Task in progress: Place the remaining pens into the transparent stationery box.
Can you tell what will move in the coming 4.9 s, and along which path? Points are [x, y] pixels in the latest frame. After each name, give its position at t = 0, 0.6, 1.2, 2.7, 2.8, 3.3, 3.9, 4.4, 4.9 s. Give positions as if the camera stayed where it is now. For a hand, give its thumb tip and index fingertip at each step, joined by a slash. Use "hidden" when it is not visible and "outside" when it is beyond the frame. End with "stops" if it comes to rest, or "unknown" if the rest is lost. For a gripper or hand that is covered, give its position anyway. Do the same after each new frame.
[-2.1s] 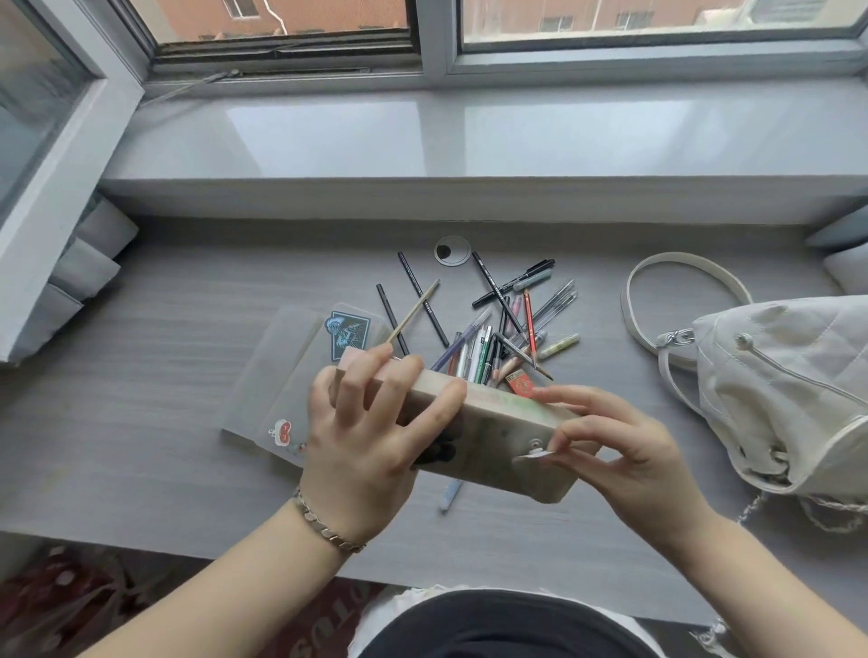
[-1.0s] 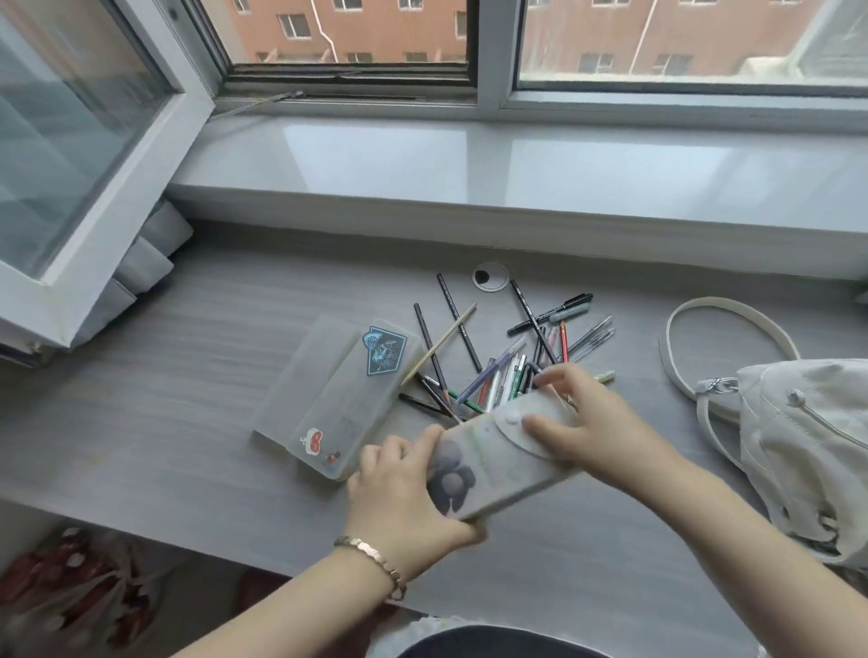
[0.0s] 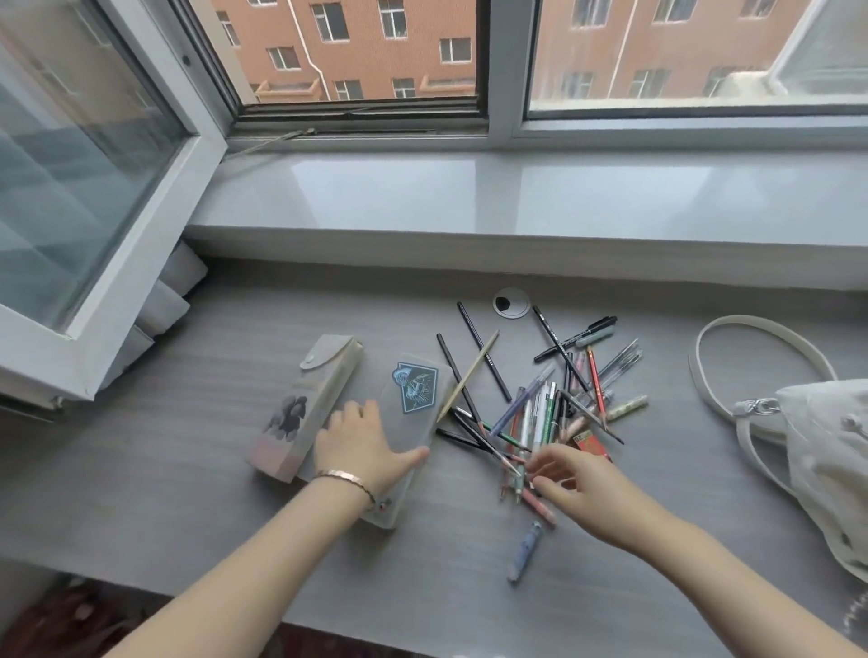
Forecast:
transparent stationery box with stickers: [399, 437] [440, 425] [576, 522] [583, 490] [574, 489] [526, 536] [476, 511] [429, 505] [434, 540]
bunch of purple and pale green pens: [523, 403] [523, 403] [523, 403] [523, 403] [523, 403] [523, 403] [523, 403] [534, 402] [516, 443]
left hand: [425, 441]/[373, 402] [444, 415]/[422, 422] [569, 534]/[555, 463] [548, 464]/[513, 420] [496, 442]/[481, 418] [493, 442]/[450, 393] [453, 385]/[423, 423] [419, 390]/[387, 427] [409, 407]/[386, 451]
right hand: [528, 479]/[521, 477] [541, 468]/[535, 470] [563, 513]/[528, 475] [614, 450]/[609, 423] [616, 447]/[607, 426] [543, 468]/[532, 446] [579, 405]/[568, 403] [531, 392]/[527, 394] [504, 417]/[527, 428]

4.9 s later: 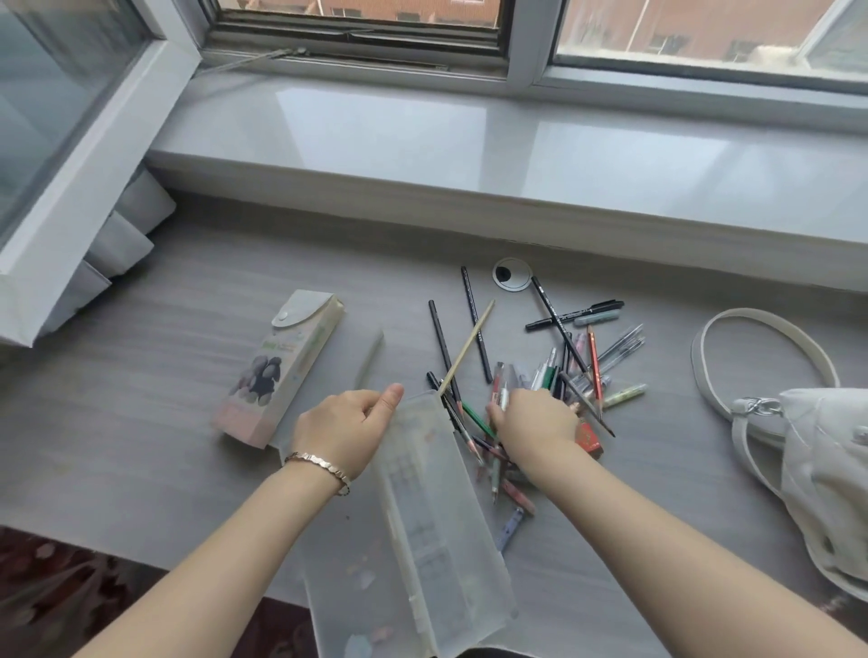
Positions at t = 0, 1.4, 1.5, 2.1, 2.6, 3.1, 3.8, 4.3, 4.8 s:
transparent stationery box with stickers: [414, 529] [420, 505] [417, 507] [416, 515] [416, 523] [417, 488] [417, 498] [416, 498] [379, 511]
bunch of purple and pale green pens: [503, 423] [483, 479] [480, 481] [481, 496] [482, 504] hidden hidden hidden [446, 488]
bunch of black and white pens: [538, 419] [538, 419] [530, 417] [515, 403] [517, 395] [467, 443] [449, 450] [425, 443] [397, 468]
red gel pen: hidden [519, 422] [519, 422] [519, 422] [519, 422] [519, 422] [519, 422] [519, 422] [502, 410]
left hand: [395, 380]/[366, 425] [381, 356]/[352, 413] [384, 358]/[355, 413] [391, 364]/[368, 420] [389, 369]/[359, 426] [355, 352]/[340, 416] [366, 352]/[342, 413] [374, 351]/[344, 409] [352, 364]/[320, 420]
right hand: [494, 396]/[516, 409] [539, 392]/[534, 392] [550, 393]/[552, 409] [530, 387]/[534, 368] [505, 402]/[519, 412] [464, 463]/[478, 442] [472, 479]/[458, 461] [443, 462]/[440, 444] [501, 405]/[505, 400]

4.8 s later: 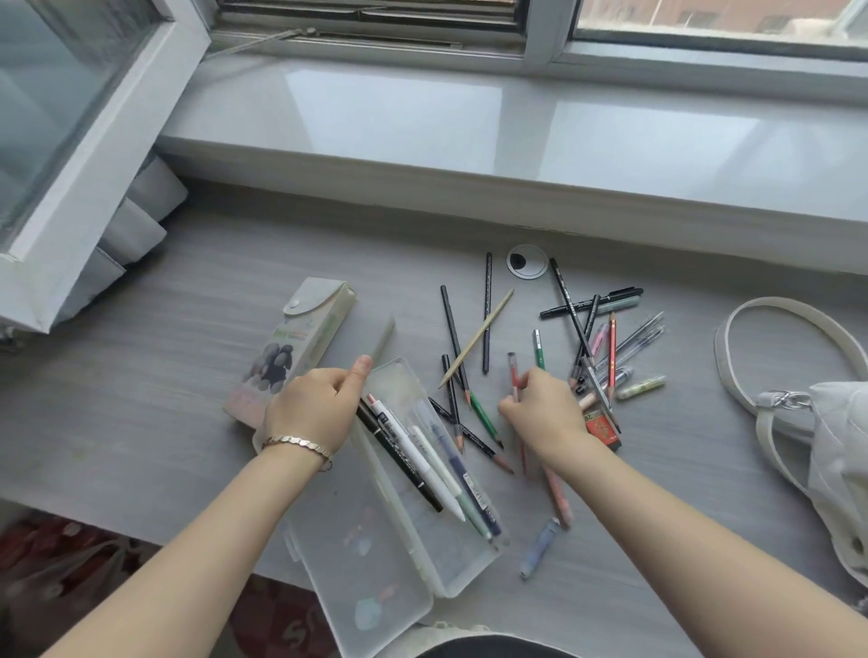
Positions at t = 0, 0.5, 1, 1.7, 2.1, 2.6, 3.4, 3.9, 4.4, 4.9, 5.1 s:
transparent stationery box with stickers: [391, 499] [423, 499] [461, 539] [481, 544] [456, 535] [447, 514] [462, 489] [485, 503] [523, 450] [528, 455] [534, 474]
bunch of purple and pale green pens: [458, 478] hidden hidden hidden [540, 532] [528, 493] [557, 491] [580, 489] [612, 470] hidden hidden
bunch of black and white pens: [410, 457] [429, 427] [465, 480] [527, 568] [509, 532] [499, 498] [496, 435] [538, 492] [579, 461] hidden hidden
red gel pen: [517, 400] [441, 473] [555, 595] [574, 607] [522, 559] [519, 535] [554, 554] [584, 572] [621, 522] hidden hidden
pale pink pen: [574, 410] [574, 410] [574, 410] [574, 410] [572, 415] [585, 405] [482, 452] [514, 524] [548, 474] hidden hidden
left hand: [364, 352]/[332, 408] [385, 349]/[355, 408] [438, 363]/[422, 425] [472, 371]/[428, 414] [452, 368]/[420, 423] [418, 359]/[382, 411] [427, 323]/[388, 388] [448, 319]/[407, 377] [402, 340]/[442, 360] [568, 482]/[477, 385] [535, 489]/[509, 413]
right hand: [515, 395]/[519, 390] [448, 483]/[443, 458] [453, 462]/[441, 427] [476, 482]/[477, 456] [562, 435]/[561, 407] [599, 412]/[601, 396] [522, 509]/[499, 483] [576, 456]/[524, 468] [612, 438]/[574, 450] [556, 453]/[532, 460] [556, 467]/[549, 485]

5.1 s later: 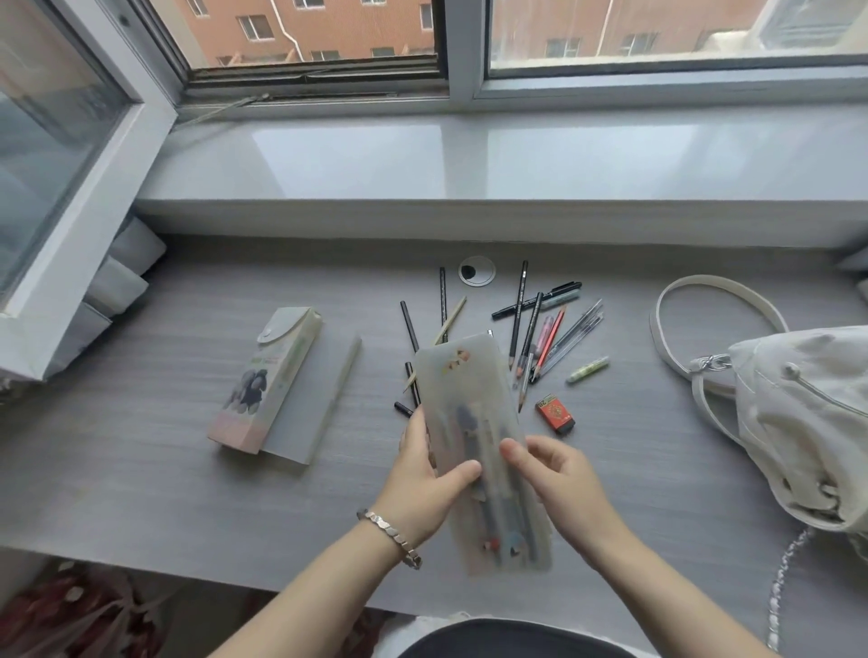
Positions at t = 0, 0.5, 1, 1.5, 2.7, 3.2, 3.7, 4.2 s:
transparent stationery box with stickers: [480, 450] [461, 476] [479, 441] [484, 465] [479, 453] [448, 456] [422, 450] [413, 462]
bunch of purple, coral and blue mini highlighters: [520, 476] [520, 476] [520, 476] [520, 476] [520, 476] [520, 476] [520, 476] [510, 461]
left hand: [483, 464]/[457, 401] [464, 458]/[484, 475] [489, 510]/[464, 435] [462, 418]/[516, 423] [448, 397]/[477, 405] [365, 385]/[420, 410] [342, 373]/[357, 390] [334, 382]/[351, 395]
right hand: [498, 441]/[491, 457] [512, 453]/[497, 421] [496, 443]/[492, 428] [461, 451]/[491, 395] [530, 403]/[523, 360] [529, 421]/[514, 392] [538, 443]/[529, 426] [511, 452]/[527, 451]

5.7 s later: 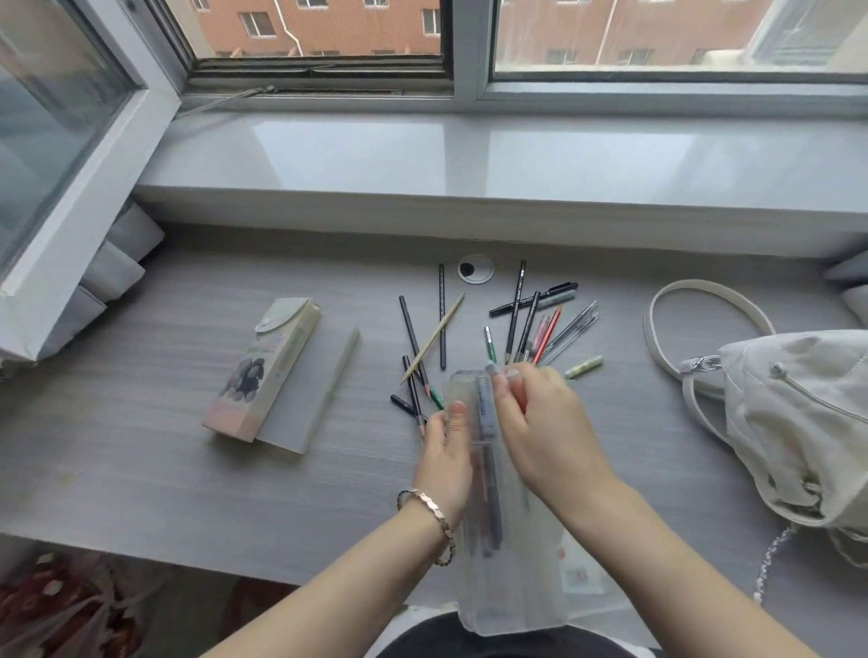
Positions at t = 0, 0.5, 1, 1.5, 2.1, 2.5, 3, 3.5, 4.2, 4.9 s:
transparent stationery box with stickers: [515, 502] [522, 503] [519, 504] [511, 485] [460, 451] [444, 412] [452, 392] [467, 367] [456, 381] [455, 375]
bunch of purple, coral and blue mini highlighters: [494, 399] [478, 405] [473, 395] [488, 388] [403, 375] [389, 349] [400, 331] [420, 307] [399, 319] [385, 338]
yellow mini highlighter: [583, 366] [583, 366] [583, 366] [583, 366] [575, 355] [447, 443] [443, 434] [449, 420] [437, 430] hidden
pair of green and pink mini highlighters: [555, 300] [555, 300] [555, 300] [555, 300] [555, 300] [555, 300] [555, 300] [557, 298] [542, 280] [442, 418]
left hand: [456, 396]/[472, 413] [454, 391]/[474, 410] [454, 398]/[462, 396] [476, 371]/[490, 392] [377, 366]/[398, 373] [363, 346]/[371, 353] [379, 326]/[391, 334] [400, 302]/[413, 308] [376, 314]/[389, 321] [368, 333]/[387, 347]
right hand: [492, 369]/[501, 396] [486, 378]/[484, 412] [465, 408]/[463, 385] [521, 376]/[514, 372] [570, 351]/[561, 341] [441, 447]/[429, 430] [442, 432]/[441, 419] [543, 325]/[540, 320] [542, 285]/[544, 285] [449, 439]/[444, 422]

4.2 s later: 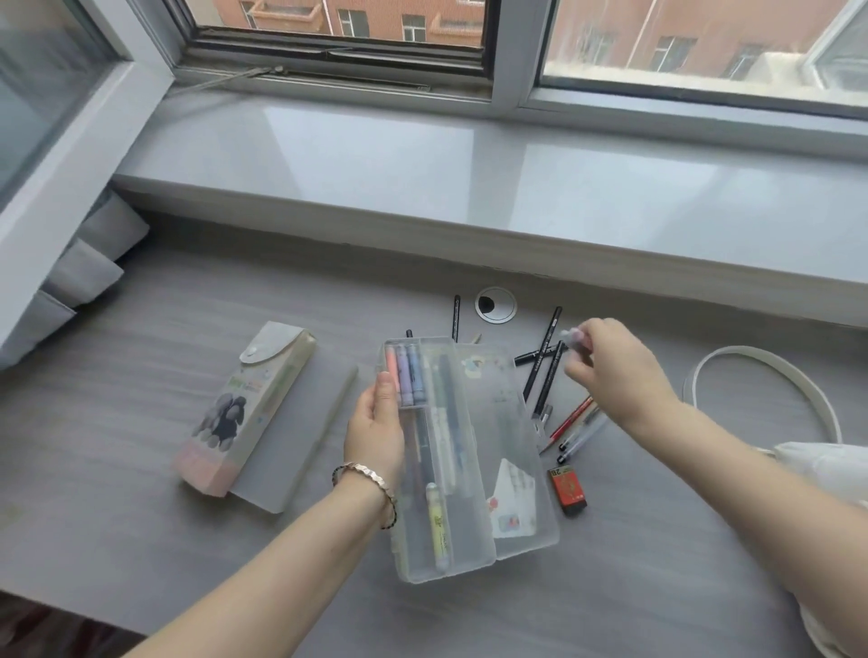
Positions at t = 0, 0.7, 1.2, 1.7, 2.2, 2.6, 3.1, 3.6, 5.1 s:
transparent stationery box with stickers: [465, 457] [465, 463] [484, 491] [460, 533] [460, 548] [524, 604] [500, 600] [488, 545] [493, 532]
bunch of purple, coral and blue mini highlighters: [404, 376] [385, 411] [397, 422] [393, 436] [393, 447] [470, 461] [463, 474] [436, 439] [440, 427]
yellow mini highlighter: [438, 525] hidden hidden [436, 647] outside outside outside [441, 646] [453, 631]
pair of green and pink mini highlighters: [575, 339] [449, 551] [436, 601] [408, 631] [405, 649] outside outside [414, 631] [427, 619]
orange and black eraser: [568, 490] [568, 490] [568, 490] [568, 490] [550, 498] [473, 566] [447, 575] [430, 531] [438, 522]
bunch of clear gel pens: [580, 431] [580, 431] [580, 431] [580, 431] [580, 431] [580, 431] [580, 431] [605, 419] [493, 592]
left hand: [377, 371]/[393, 372] [365, 410]/[387, 417] [369, 421]/[392, 426] [365, 435]/[373, 423] [368, 442]/[386, 448] [452, 466]/[470, 477] [436, 459]/[462, 461] [409, 429]/[435, 433] [416, 416]/[449, 432]
right hand: [575, 346]/[577, 346] [453, 570]/[449, 542] [443, 599]/[422, 565] [589, 458]/[575, 436] [547, 498]/[540, 485] [461, 545]/[454, 512] [508, 491]/[505, 491] [594, 423]/[626, 416] [474, 497]/[478, 464]

